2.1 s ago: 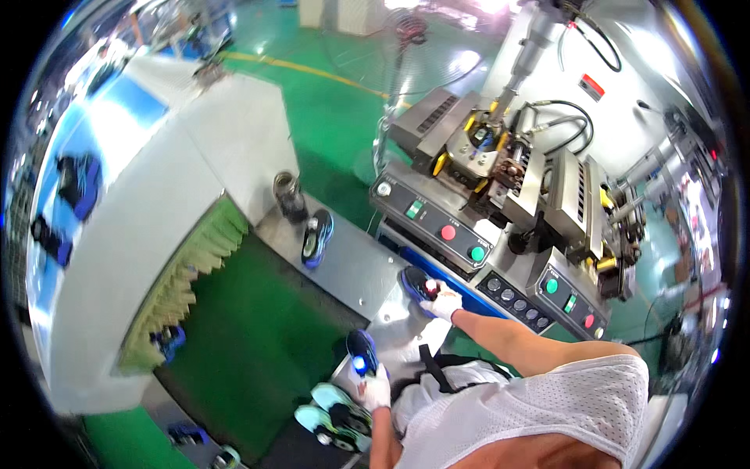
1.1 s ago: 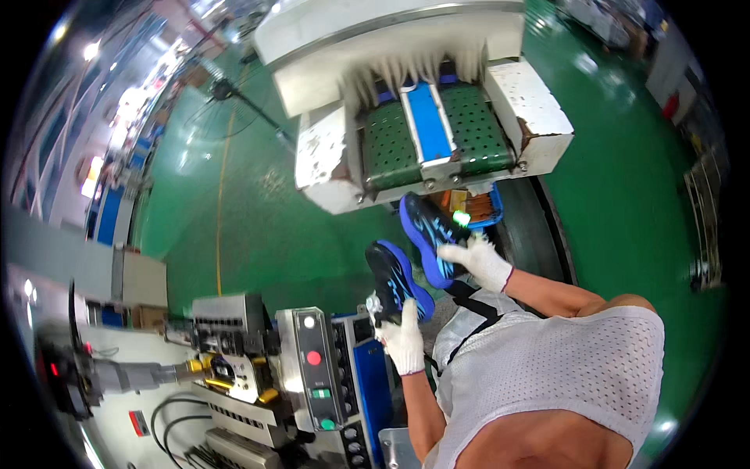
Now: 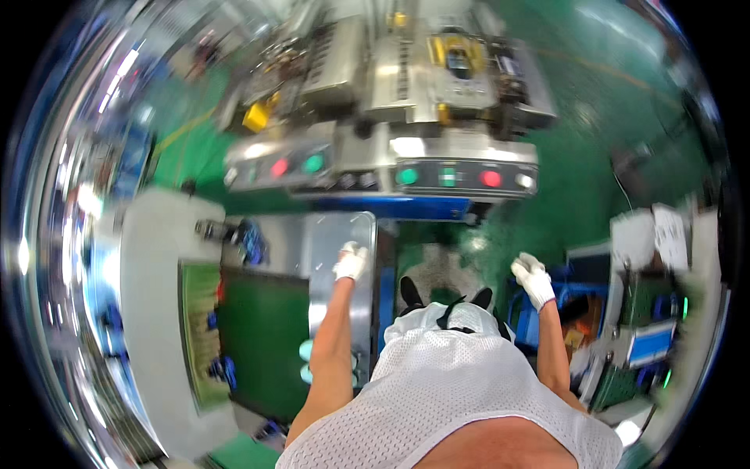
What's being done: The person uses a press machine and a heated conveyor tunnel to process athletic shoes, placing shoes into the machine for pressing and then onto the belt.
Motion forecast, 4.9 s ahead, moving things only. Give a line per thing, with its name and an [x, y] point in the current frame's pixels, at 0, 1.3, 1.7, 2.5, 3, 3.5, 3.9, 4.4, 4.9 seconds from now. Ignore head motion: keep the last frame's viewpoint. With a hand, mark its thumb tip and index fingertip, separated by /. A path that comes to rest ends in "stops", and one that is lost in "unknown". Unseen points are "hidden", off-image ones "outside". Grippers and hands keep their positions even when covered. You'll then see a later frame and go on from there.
black and blue athletic shoe: [223, 372] [266, 344] [342, 231] [567, 149] [487, 59] [469, 57] hidden hidden hidden
black and blue athletic shoe: [457, 61] hidden hidden [447, 72] [437, 84] [327, 309] stops
black and blue athletic shoe: [212, 319] [212, 319] [212, 319] [212, 319] [212, 319] [212, 319] [212, 319] [212, 319] [232, 313]
left hand: [363, 258]/[355, 251] [273, 351]/[272, 349] [341, 220]/[334, 198] [466, 72]/[447, 59] [415, 94]/[401, 76] [328, 308]/[311, 313] [348, 301]/[328, 307] [237, 319]/[226, 319] [240, 313]/[234, 320]
right hand: [513, 265]/[518, 256] [341, 307]/[342, 289] [361, 246]/[367, 224] [553, 203]/[545, 189] [488, 71]/[493, 79] [467, 63]/[482, 65] [424, 148]/[421, 114] [457, 222]/[455, 184] [433, 268]/[447, 240]

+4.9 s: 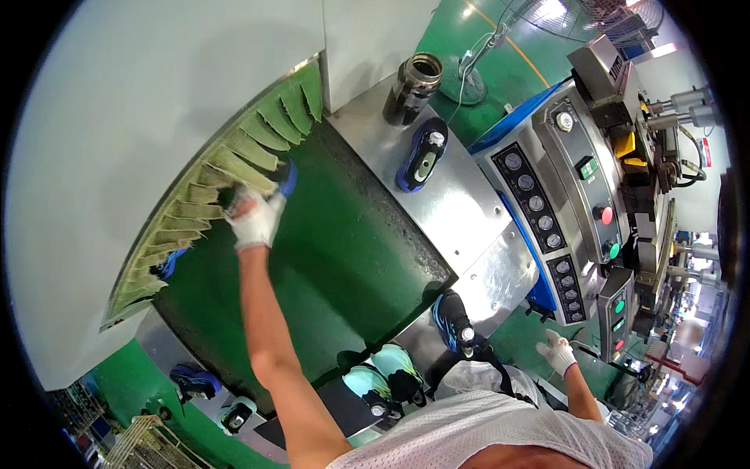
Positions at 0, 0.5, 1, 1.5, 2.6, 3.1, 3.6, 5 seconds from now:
black and blue athletic shoe: [267, 188] [494, 326] [619, 312] [645, 287] [649, 268] [608, 136] [611, 119] hidden
black and blue athletic shoe: hidden hidden hidden [656, 151] [650, 134] [476, 285] [400, 332] [423, 350]
black and blue athletic shoe: [169, 263] [169, 263] [169, 263] [169, 263] [169, 263] [169, 263] [169, 263] [188, 266]
left hand: [278, 198]/[255, 196] [484, 342]/[463, 319] [619, 298]/[628, 257] [621, 231]/[625, 193] [638, 130]/[630, 99] [466, 294]/[434, 276] [417, 339]/[377, 349] [177, 266]/[168, 268]
right hand: [537, 348]/[550, 332] [530, 332]/[518, 311] [610, 323]/[594, 296] [647, 303]/[633, 277] [649, 281]/[640, 262] [613, 125]/[610, 126] [597, 101]/[592, 100] [451, 342]/[470, 305]

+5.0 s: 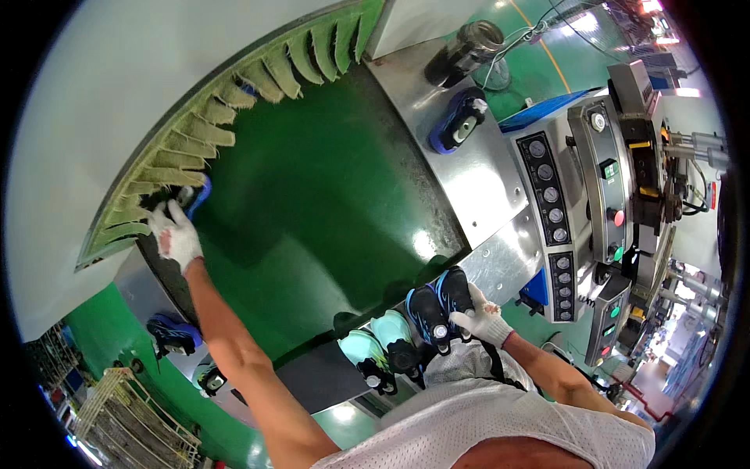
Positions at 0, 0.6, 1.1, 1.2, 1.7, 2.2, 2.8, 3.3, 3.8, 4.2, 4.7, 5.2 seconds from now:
black and blue athletic shoe: [655, 280] [655, 280] [655, 280] [655, 280] [655, 280] [655, 280] [655, 280] [632, 254] [650, 289] [559, 309] [478, 284] [480, 281]
black and blue athletic shoe: [185, 199] [605, 313] [630, 376] [631, 370] [638, 380] [651, 374] [646, 377] [609, 373] [661, 350] [647, 269] [648, 276] hidden
left hand: [172, 199]/[162, 201] [562, 302]/[564, 294] [649, 335]/[662, 326] [652, 319]/[663, 307] [637, 310]/[644, 296] [631, 297]/[637, 284] [650, 305]/[654, 288] [630, 259]/[636, 243] [649, 285]/[655, 269] [550, 307]/[546, 279] [473, 301]/[449, 289] [459, 317]/[434, 303]
right hand: [453, 319]/[476, 284] [532, 317]/[546, 285] [608, 371]/[608, 354] [608, 368]/[607, 357] [618, 375]/[618, 358] [628, 369]/[628, 351] [627, 374]/[629, 358] [589, 380]/[597, 377] [638, 345]/[633, 335] [631, 250]/[628, 254] [637, 258]/[634, 260] [564, 298]/[590, 276]

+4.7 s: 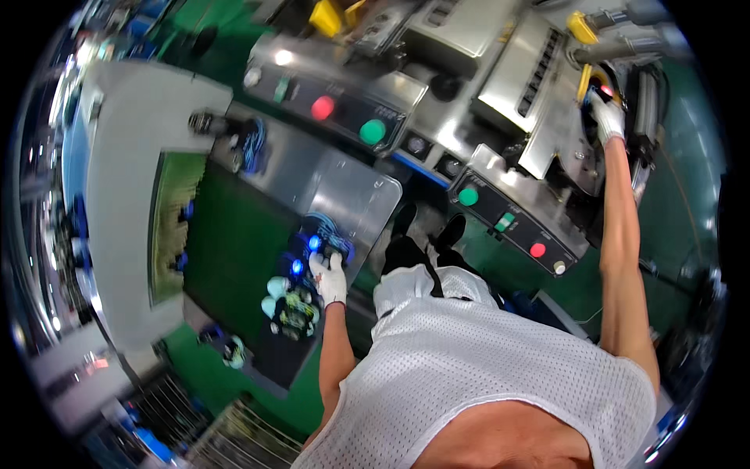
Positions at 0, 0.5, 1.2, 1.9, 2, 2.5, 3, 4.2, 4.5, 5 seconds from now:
black and blue athletic shoe: [329, 240] [340, 236] [364, 237] [511, 434] [515, 445] [542, 452] [542, 452] [542, 452] [542, 452] hidden
black and blue athletic shoe: [306, 246] [314, 256] [319, 236] [556, 428] [566, 432] [577, 431] [577, 431] [577, 431] [577, 431] hidden
black and blue athletic shoe: [187, 211] [187, 211] [187, 211] [187, 211] [187, 211] [187, 211] [187, 211] [245, 232] [276, 243] [309, 245]
left hand: [335, 255]/[315, 252] [335, 272]/[309, 266] [320, 248]/[302, 228] [543, 409]/[571, 403] [556, 417]/[580, 412] [552, 399]/[565, 393] [268, 209]/[264, 203] [250, 232]/[254, 227] [258, 220]/[258, 202] [281, 202]/[293, 178]
right hand: [590, 90]/[595, 97] [458, 211]/[465, 168] [355, 249]/[387, 253] [502, 433]/[491, 440] [513, 443]/[503, 454] [550, 441]/[551, 450] [478, 263]/[488, 254] [345, 234]/[367, 216] [310, 220]/[315, 220] [335, 246]/[334, 228]

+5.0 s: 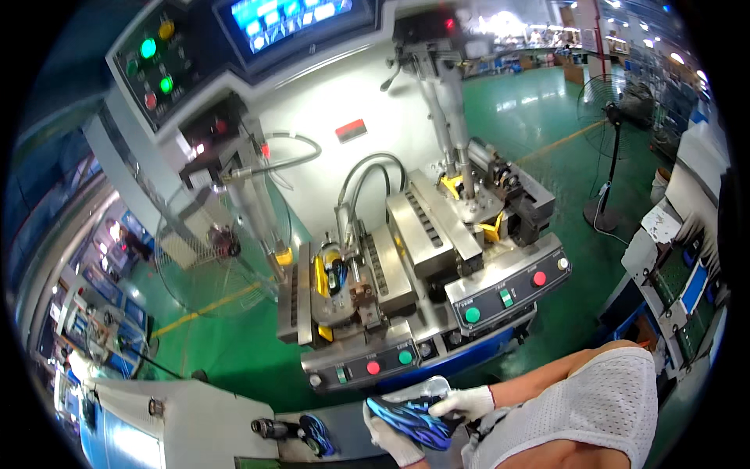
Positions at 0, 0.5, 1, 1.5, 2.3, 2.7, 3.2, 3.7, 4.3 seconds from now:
black and blue athletic shoe: [335, 273] [335, 273] [332, 277] [336, 380] [429, 457] [425, 465] outside outside hidden
black and blue athletic shoe: [412, 420] [426, 317] [454, 278] [324, 275] [345, 239] [322, 257] stops
black and blue athletic shoe: outside outside outside outside outside outside outside outside [446, 393]
left hand: [374, 414]/[370, 401] [347, 299]/[327, 289] [333, 269]/[315, 269] [339, 387]/[318, 391] [441, 449]/[434, 465] [426, 464]/outside outside unknown
right hand: [430, 411]/[421, 411] [448, 330]/[441, 333] [474, 301]/[466, 296] [327, 273]/[328, 273] [330, 247]/[334, 247] [406, 353]/[383, 335] [463, 375]/[448, 351] [483, 415]/[478, 393] [442, 404]/[432, 383]

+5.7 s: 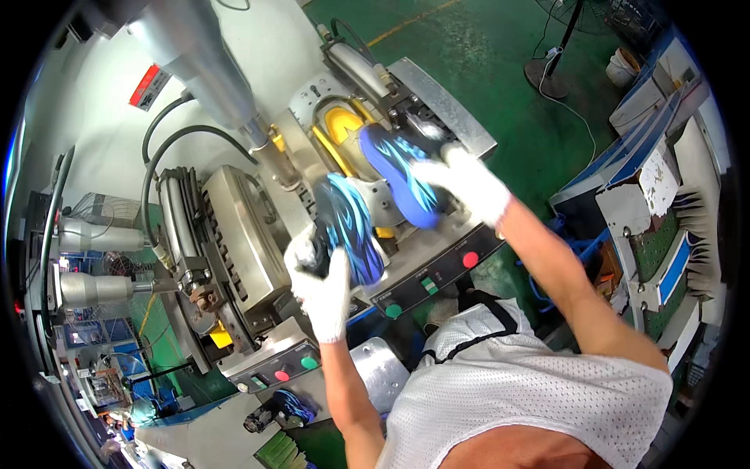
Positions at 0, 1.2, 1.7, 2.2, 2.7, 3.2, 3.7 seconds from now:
black and blue athletic shoe: hidden [395, 422] [394, 419] [506, 364] [674, 242] [678, 242] hidden
black and blue athletic shoe: [348, 230] [390, 404] [388, 399] [527, 348] [678, 295] [686, 297] hidden
left hand: [338, 252]/[308, 235] [410, 421]/[399, 430] [398, 416]/[383, 420] [501, 370]/[487, 345] [658, 248]/[661, 215] [558, 318]/[556, 304] [345, 435]/[337, 434]
right hand: [413, 171]/[423, 165] [407, 329]/[371, 313] [394, 403]/[395, 381] [529, 360]/[539, 336] [669, 293]/[676, 299] [610, 303]/[614, 287] [534, 315]/[534, 311]

